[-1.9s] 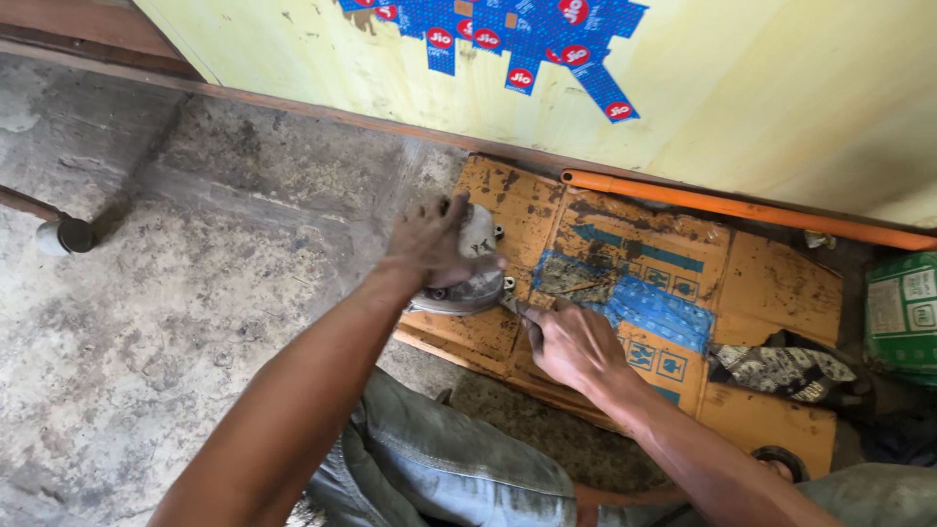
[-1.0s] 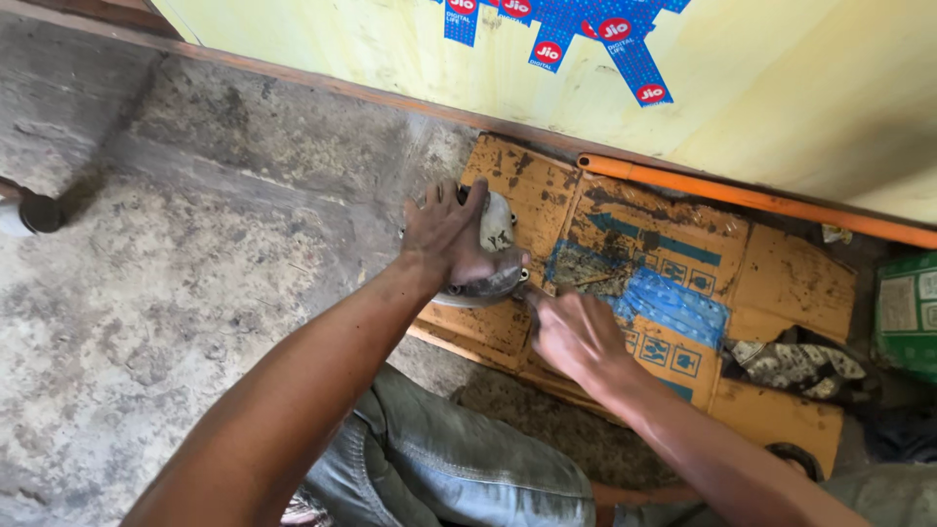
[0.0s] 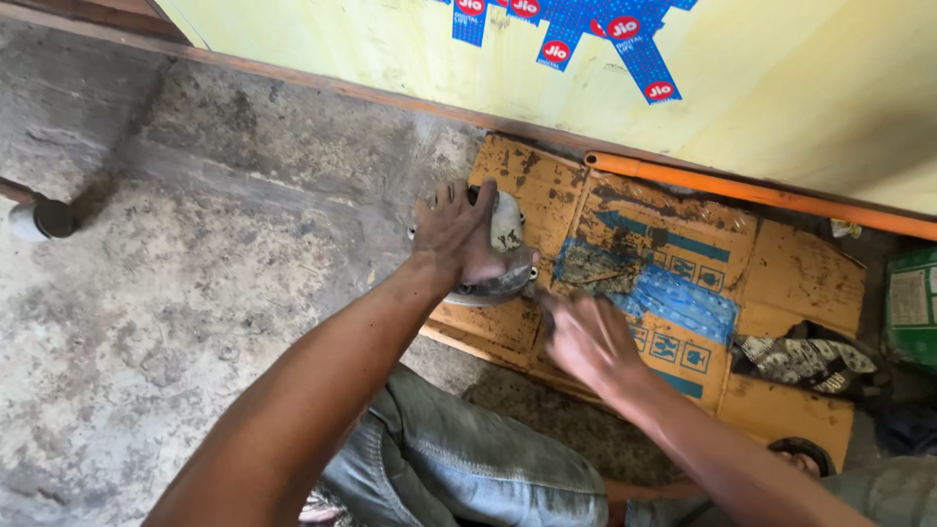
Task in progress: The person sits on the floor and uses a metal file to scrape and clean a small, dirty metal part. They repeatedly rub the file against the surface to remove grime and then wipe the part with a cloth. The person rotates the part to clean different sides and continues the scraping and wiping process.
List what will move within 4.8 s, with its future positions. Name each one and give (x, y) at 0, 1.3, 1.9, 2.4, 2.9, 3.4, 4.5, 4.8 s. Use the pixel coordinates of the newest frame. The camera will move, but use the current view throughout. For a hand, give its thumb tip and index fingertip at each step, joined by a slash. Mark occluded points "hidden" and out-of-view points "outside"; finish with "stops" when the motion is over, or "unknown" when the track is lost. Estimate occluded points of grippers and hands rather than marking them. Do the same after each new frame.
right hand: (565, 327)/(552, 291) (572, 342)/(544, 297) (570, 331)/(546, 296) (548, 328)/(537, 317) (556, 324)/(538, 280) (546, 321)/(535, 305) (545, 289)/(543, 274) (545, 322)/(545, 287)

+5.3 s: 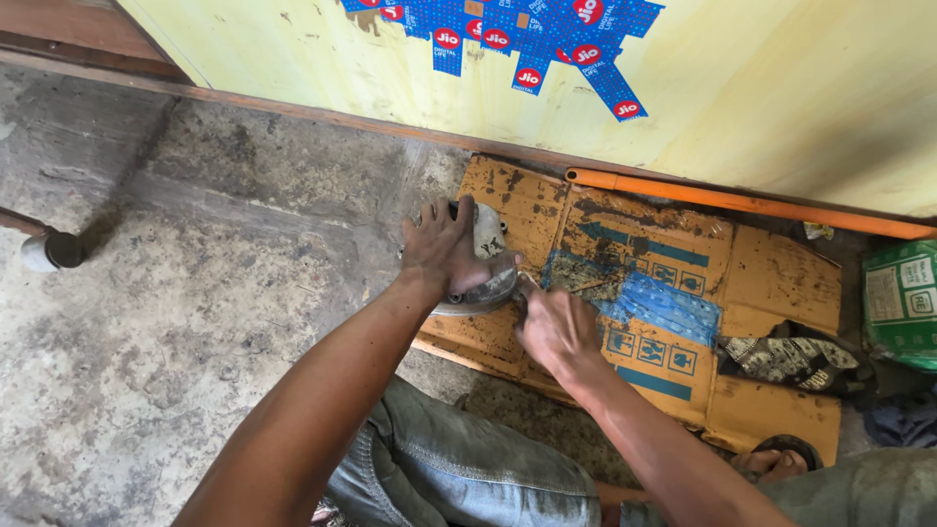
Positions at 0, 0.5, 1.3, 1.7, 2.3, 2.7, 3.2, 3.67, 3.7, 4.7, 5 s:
flat serrated metal file: (537, 294) (540, 300) (535, 314) (535, 307) (534, 309) (532, 308) (532, 311) (530, 300) (527, 297) (531, 311) (532, 311)
right hand: (547, 321)/(528, 276) (554, 327)/(536, 288) (562, 346)/(551, 312) (555, 338)/(555, 323) (550, 331)/(547, 315) (542, 328)/(543, 327) (539, 326)/(542, 324) (529, 320)/(536, 327) (526, 319)/(535, 328) (530, 332)/(537, 337) (541, 324)/(541, 329)

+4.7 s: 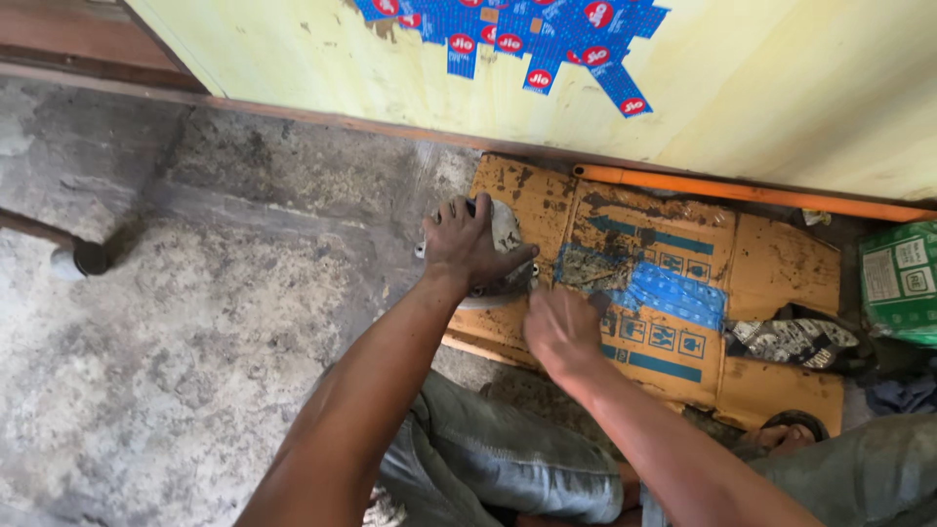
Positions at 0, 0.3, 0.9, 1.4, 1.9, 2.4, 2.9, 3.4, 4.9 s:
grimy grey metal engine cover: (480, 255) (477, 256) (477, 251) (513, 274) (549, 284) (594, 297) (589, 299) (586, 297) (579, 295)
flat serrated metal file: (542, 297) (542, 297) (570, 304) (642, 285) (701, 277) (723, 236) (693, 236) (688, 231) (689, 223)
left hand: (535, 256)/(479, 193) (534, 259)/(474, 192) (538, 254)/(478, 179) (537, 281)/(509, 208) (594, 307)/(549, 239) (653, 334)/(602, 241) (638, 334)/(591, 250) (622, 334)/(593, 235) (632, 318)/(589, 273)
right hand: (542, 316)/(548, 322) (552, 309)/(552, 314) (577, 314)/(569, 295) (644, 306)/(645, 276) (713, 292)/(707, 265) (735, 189)/(728, 179) (720, 176)/(693, 216) (721, 172)/(693, 211) (722, 167)/(701, 208)

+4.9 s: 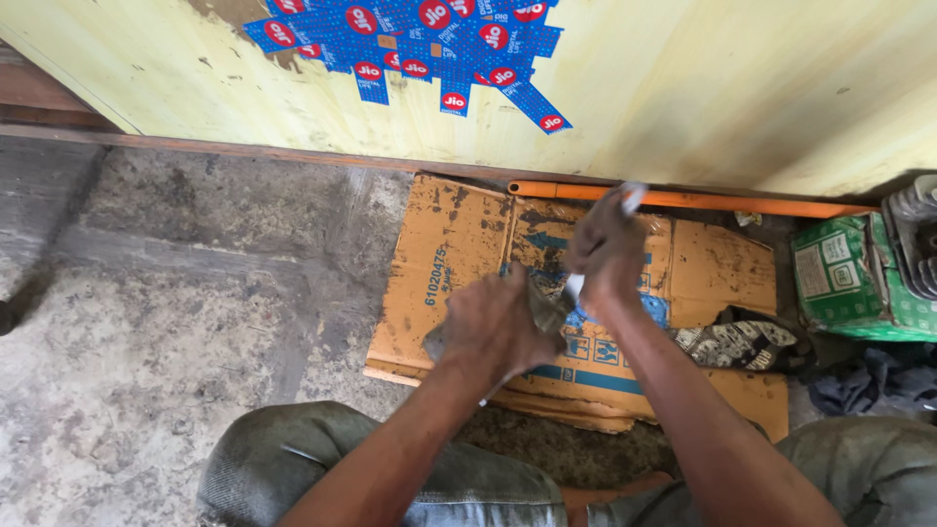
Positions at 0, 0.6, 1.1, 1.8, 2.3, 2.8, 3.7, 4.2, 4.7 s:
grimy grey metal engine cover: (502, 325) (499, 324) (502, 324) (500, 323) (496, 326) (489, 317) (577, 389) stops
flat serrated metal file: (602, 246) (581, 247) (593, 247) (585, 245) (602, 248) (650, 271) (640, 271) (637, 274) (646, 269)
left hand: (553, 345)/(513, 301) (545, 351)/(506, 276) (545, 343)/(515, 286) (554, 339)/(511, 287) (554, 346)/(502, 283) (507, 354)/(531, 296) (629, 438)/(593, 355) (628, 420)/(601, 352) (630, 416)/(600, 344)
right hand: (627, 190)/(611, 231) (593, 185)/(581, 221) (591, 196)/(577, 232) (601, 186)/(588, 227) (625, 188)/(618, 230) (672, 205)/(622, 239) (658, 207)/(637, 232) (653, 214)/(630, 244) (665, 214)/(635, 248)

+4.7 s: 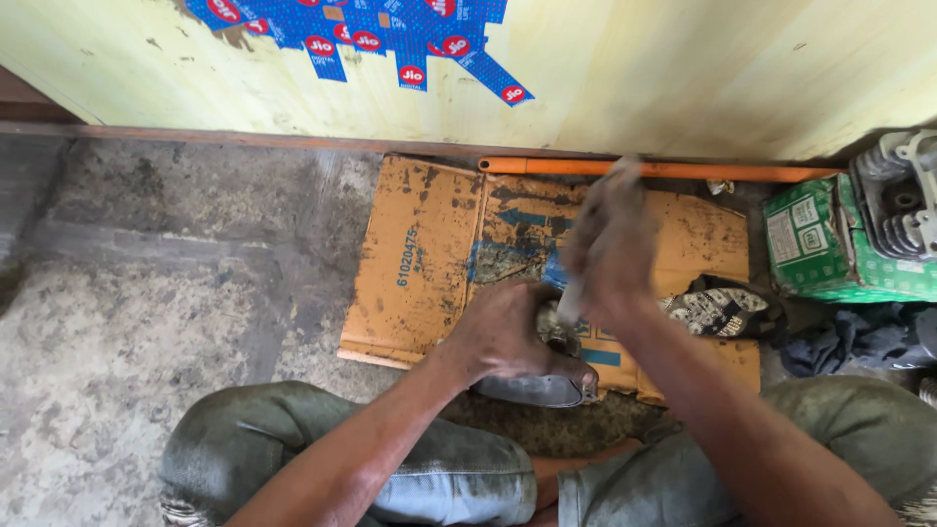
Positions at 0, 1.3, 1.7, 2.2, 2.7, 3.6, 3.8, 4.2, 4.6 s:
grimy grey metal engine cover: (536, 356) (528, 343) (491, 302) (483, 293) (481, 286) stops
flat serrated metal file: (596, 239) (576, 247) (627, 222) (606, 207) (566, 216) (574, 205) (569, 221) (574, 217) (574, 214)
left hand: (584, 386)/(560, 317) (574, 358)/(553, 331) (536, 345)/(533, 303) (546, 320)/(535, 284) (543, 314)/(536, 281) (542, 316)/(536, 290) stops
right hand: (613, 182)/(584, 217) (575, 194)/(557, 203) (655, 161)/(613, 166) (644, 149)/(609, 190) (598, 150)/(571, 193) (614, 139)/(581, 190) (612, 149)/(573, 202) (620, 148)/(581, 202) (622, 144)/(587, 197)

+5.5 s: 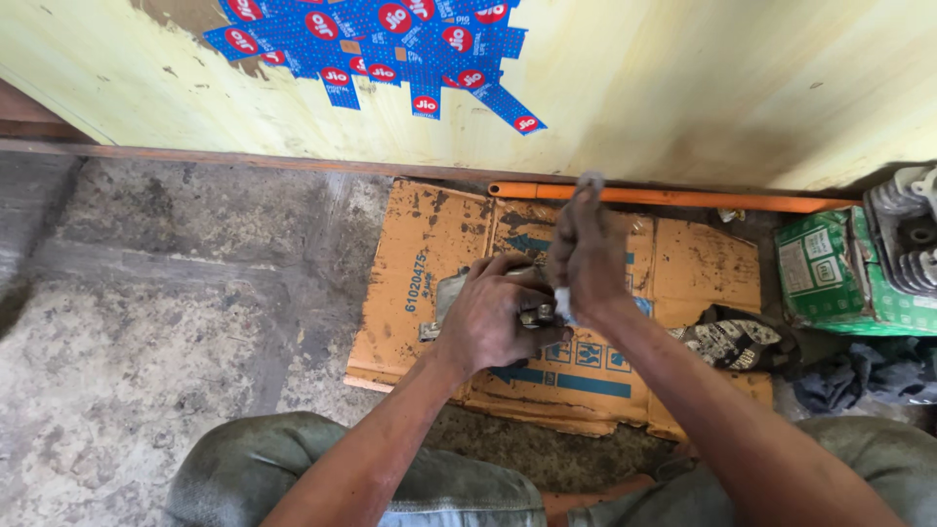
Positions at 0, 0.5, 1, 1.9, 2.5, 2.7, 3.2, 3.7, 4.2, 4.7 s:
flat serrated metal file: (577, 247) (578, 229) (604, 216) (574, 247) (571, 240) (585, 230) (610, 214) (579, 249) (641, 236) (644, 263)
left hand: (559, 343)/(549, 311) (559, 342)/(548, 315) (558, 335)/(545, 308) (558, 337)/(551, 297) (560, 339)/(557, 299) (561, 336)/(554, 295) (556, 332)/(546, 302) (556, 335)/(554, 293) (555, 343)/(536, 257) (502, 298)/(470, 245)
right hand: (617, 174)/(577, 230) (584, 172)/(570, 215) (623, 160)/(596, 200) (597, 181)/(581, 220) (577, 170)/(561, 211) (581, 184)/(568, 224) (632, 152)/(607, 199) (583, 182)/(570, 209) (647, 188)/(628, 221) (647, 220)/(615, 234)

